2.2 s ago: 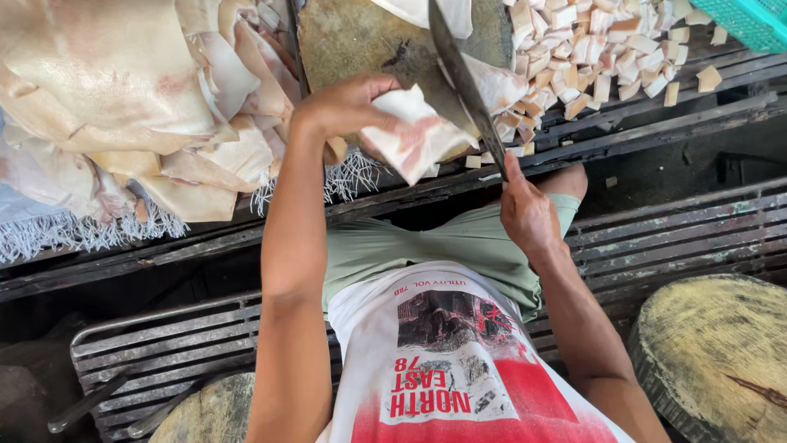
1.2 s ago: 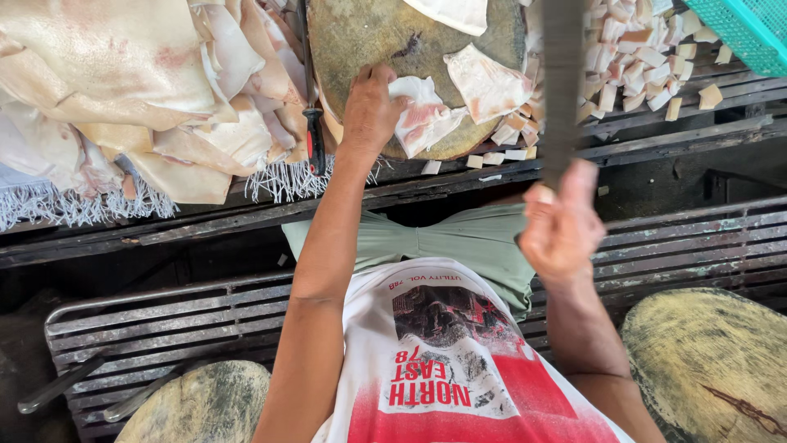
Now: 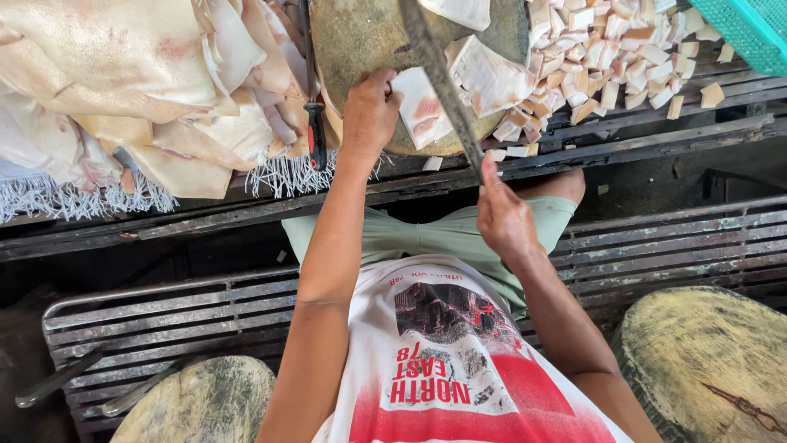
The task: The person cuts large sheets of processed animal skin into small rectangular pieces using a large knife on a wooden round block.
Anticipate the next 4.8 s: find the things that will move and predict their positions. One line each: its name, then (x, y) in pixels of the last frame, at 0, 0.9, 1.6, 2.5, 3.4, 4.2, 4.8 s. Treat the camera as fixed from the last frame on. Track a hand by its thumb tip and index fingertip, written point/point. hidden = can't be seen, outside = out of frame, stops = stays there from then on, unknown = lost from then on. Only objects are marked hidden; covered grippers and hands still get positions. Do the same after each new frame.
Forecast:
large machete-like knife: (448, 96) (431, 101) (569, 94) (502, 92) (436, 126) (436, 124) (520, 101)
pink-streaked piece of skin: (424, 108) (431, 116) (426, 115) (420, 134) (386, 132) (399, 124) (407, 121)
left hand: (397, 96)/(392, 77) (410, 103)/(397, 75) (415, 112)/(405, 96) (415, 159)/(398, 133) (365, 145)/(358, 121) (383, 150)/(377, 127) (388, 150)/(385, 128)
right hand: (485, 194)/(491, 152) (487, 200)/(482, 161) (539, 187)/(566, 157) (517, 184)/(536, 146) (496, 221)/(487, 184) (482, 190)/(479, 174) (520, 195)/(543, 163)

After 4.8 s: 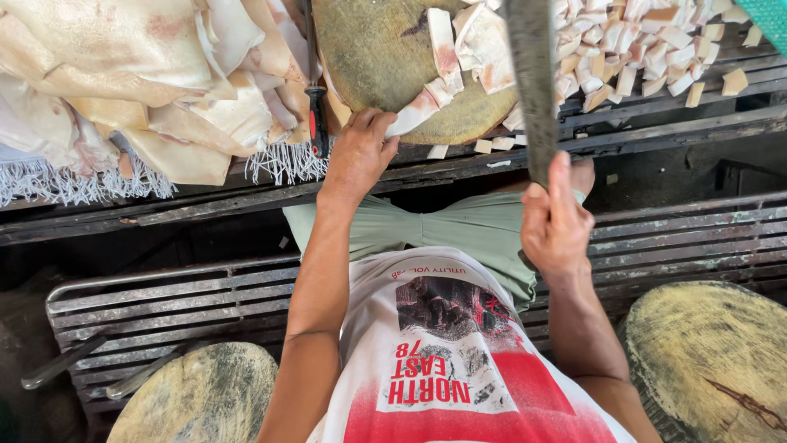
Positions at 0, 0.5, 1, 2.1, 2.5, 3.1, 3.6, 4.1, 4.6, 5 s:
large machete-like knife: (536, 92) (495, 93) (453, 101) (631, 97) (474, 114) (479, 137) (466, 94) (481, 105) (637, 97) (482, 96)
pink-streaked piece of skin: (416, 110) (413, 118) (420, 112) (425, 111) (423, 131) (423, 125) hidden hidden hidden hidden
narrow pink-streaked skin strip: (444, 49) (444, 49) (444, 49) (444, 49) (444, 49) (434, 35) (431, 110) (437, 112) (450, 106) (441, 116)
left hand: (395, 139)/(393, 117) (398, 140)/(395, 120) (411, 132)/(407, 113) (421, 138)/(411, 122) (429, 147)/(416, 126) (416, 55)/(399, 47) (421, 117)/(416, 100) (415, 137)/(414, 108) (430, 131)/(427, 113) (430, 131)/(426, 112)
right hand: (532, 191)/(557, 159) (520, 203)/(536, 167) (497, 199)/(498, 162) (550, 206)/(586, 183) (507, 209)/(516, 172) (514, 238)/(524, 200) (500, 190)/(507, 152) (507, 202)/(518, 168) (560, 202)/(600, 181) (513, 201)/(525, 164)

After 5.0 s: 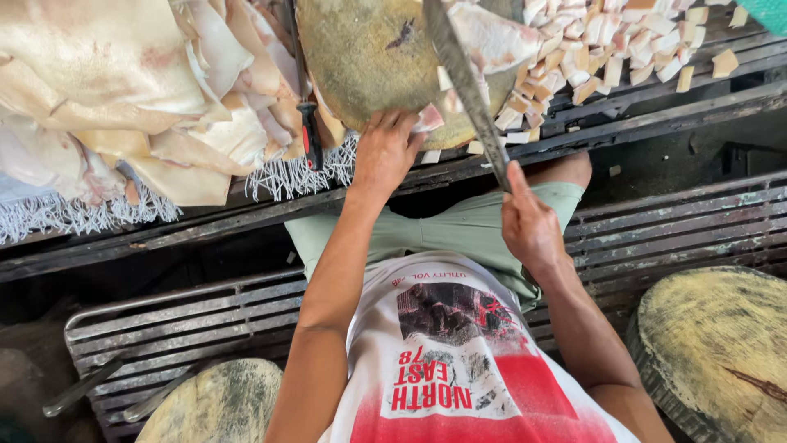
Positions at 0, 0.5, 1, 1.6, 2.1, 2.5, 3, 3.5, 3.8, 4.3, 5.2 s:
large machete-like knife: (469, 96) (435, 117) (448, 131) (555, 90) (561, 88) (543, 81) (469, 118) (468, 96) (474, 88) (453, 105) (460, 111)
narrow pink-streaked skin strip: (427, 119) (419, 130) (430, 120) (449, 110) hidden hidden hidden hidden hidden hidden hidden
short pinkish skin scrap: hidden hidden hidden hidden hidden (465, 51) outside (429, 113) (428, 118) stops
left hand: (421, 134)/(415, 117) (416, 140)/(411, 121) (430, 145)/(416, 127) (472, 40)/(470, 10) (468, 73)/(480, 81) (469, 87)/(473, 75) (360, 8)/outside (417, 136)/(428, 117) (416, 147)/(416, 120) (416, 139)/(415, 118) (427, 130)/(421, 108)
right hand: (508, 199)/(517, 161) (490, 204)/(490, 166) (498, 206)/(504, 175) (541, 180)/(569, 141) (545, 173)/(574, 136) (533, 170)/(560, 132) (506, 211)/(513, 169) (507, 191)/(512, 150) (506, 191)/(521, 155) (506, 208)/(503, 171) (517, 210)/(515, 169)

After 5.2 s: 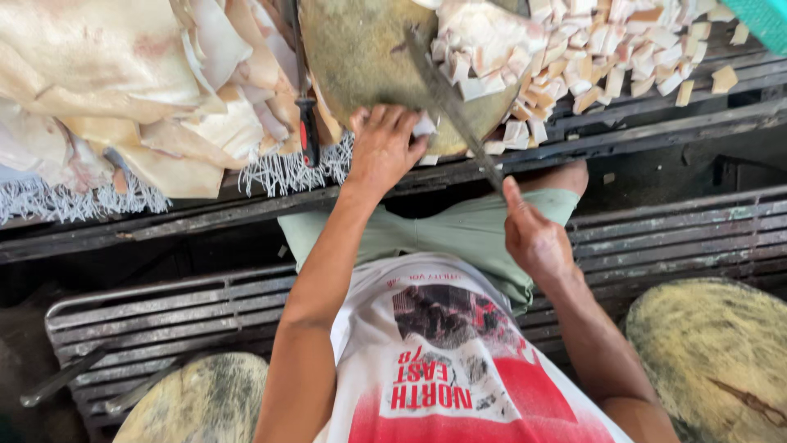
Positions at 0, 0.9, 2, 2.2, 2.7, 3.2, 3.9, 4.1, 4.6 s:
large machete-like knife: (457, 121) (511, 107) (575, 81) (559, 89) (447, 122) (449, 131) (437, 97) (414, 103) (424, 102)
triangular pale sheet of skin: (489, 37) (489, 37) outside (494, 5) (421, 81) (352, 83) (436, 80) (432, 86) (440, 83)
left hand: (425, 138)/(420, 116) (441, 111)/(441, 96) (523, 6)/outside (464, 11)/(455, 5) (386, 104)/(377, 96) (342, 76)/(342, 70) (409, 119)/(396, 118) (407, 122)/(390, 110) (411, 116)/(396, 105)
right hand: (511, 219)/(511, 180) (522, 194)/(535, 152) (551, 172)/(581, 138) (543, 181)/(570, 143) (492, 220)/(497, 178) (498, 227)/(500, 191) (480, 198)/(483, 155) (467, 202)/(465, 159) (479, 207)/(474, 166)

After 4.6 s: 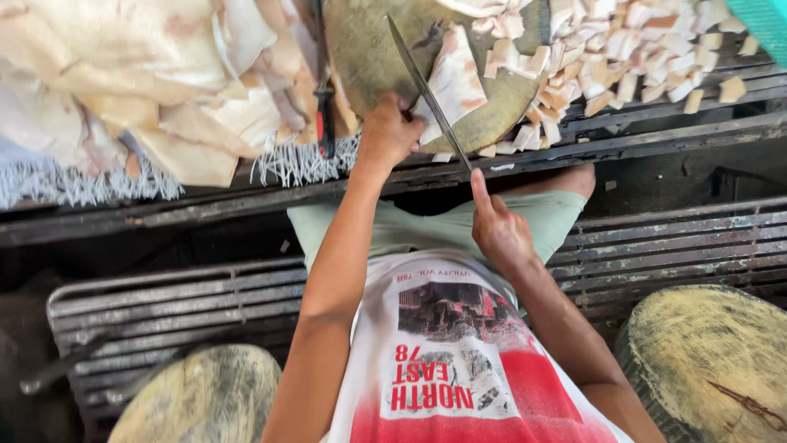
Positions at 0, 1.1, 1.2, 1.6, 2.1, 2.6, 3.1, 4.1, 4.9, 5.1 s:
large machete-like knife: (433, 105) (465, 73) (467, 79) (441, 100) (440, 108) (548, 99) (503, 101) (563, 105) (507, 94) (516, 95)
triangular pale sheet of skin: (450, 86) (454, 89) (455, 90) (461, 80) (467, 67) (463, 69) (463, 69) (479, 72) (424, 102) (430, 103)
left hand: (419, 119)/(404, 107) (434, 121)/(424, 102) (429, 133)/(419, 108) (422, 139)/(416, 117) (421, 135)/(415, 121) (422, 131)/(416, 117) (422, 136)/(416, 120) (474, 61)/(461, 48) (424, 104)/(427, 76) (429, 106)/(421, 81)
right hand: (485, 211)/(481, 170) (497, 166)/(502, 121) (495, 173)/(504, 127) (484, 195)/(486, 153) (490, 209)/(488, 170) (540, 203)/(570, 172) (528, 215)/(541, 180) (547, 192)/(575, 155) (528, 194)/(538, 157) (528, 189)/(544, 154)

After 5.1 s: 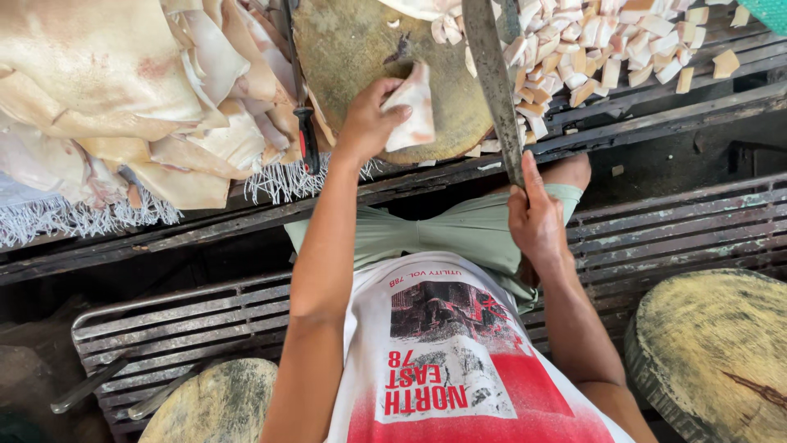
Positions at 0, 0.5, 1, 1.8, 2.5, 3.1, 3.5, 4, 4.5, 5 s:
large machete-like knife: (498, 96) (408, 101) (658, 124) (432, 96) (437, 122) (669, 143) (465, 123) (436, 107) (647, 131) (418, 105)
triangular pale sheet of skin: (411, 111) (406, 123) (408, 117) (415, 121) (418, 137) (416, 106) (402, 126) (411, 118) (417, 117) (419, 127)
left hand: (411, 113)/(402, 88) (399, 122)/(381, 111) (397, 124)/(382, 110) (404, 119)/(390, 108) (407, 135)/(400, 123) (398, 118)/(390, 114) (392, 119)/(387, 117) (399, 127)/(382, 115) (386, 121)/(373, 115) (421, 133)/(410, 116)
right hand: (517, 191)/(530, 154) (462, 204)/(461, 161) (566, 207)/(613, 192) (469, 179)/(471, 131) (483, 207)/(481, 165) (562, 204)/(604, 184) (515, 205)/(515, 166) (482, 204)/(485, 166) (528, 205)/(562, 175) (470, 188)/(467, 147)

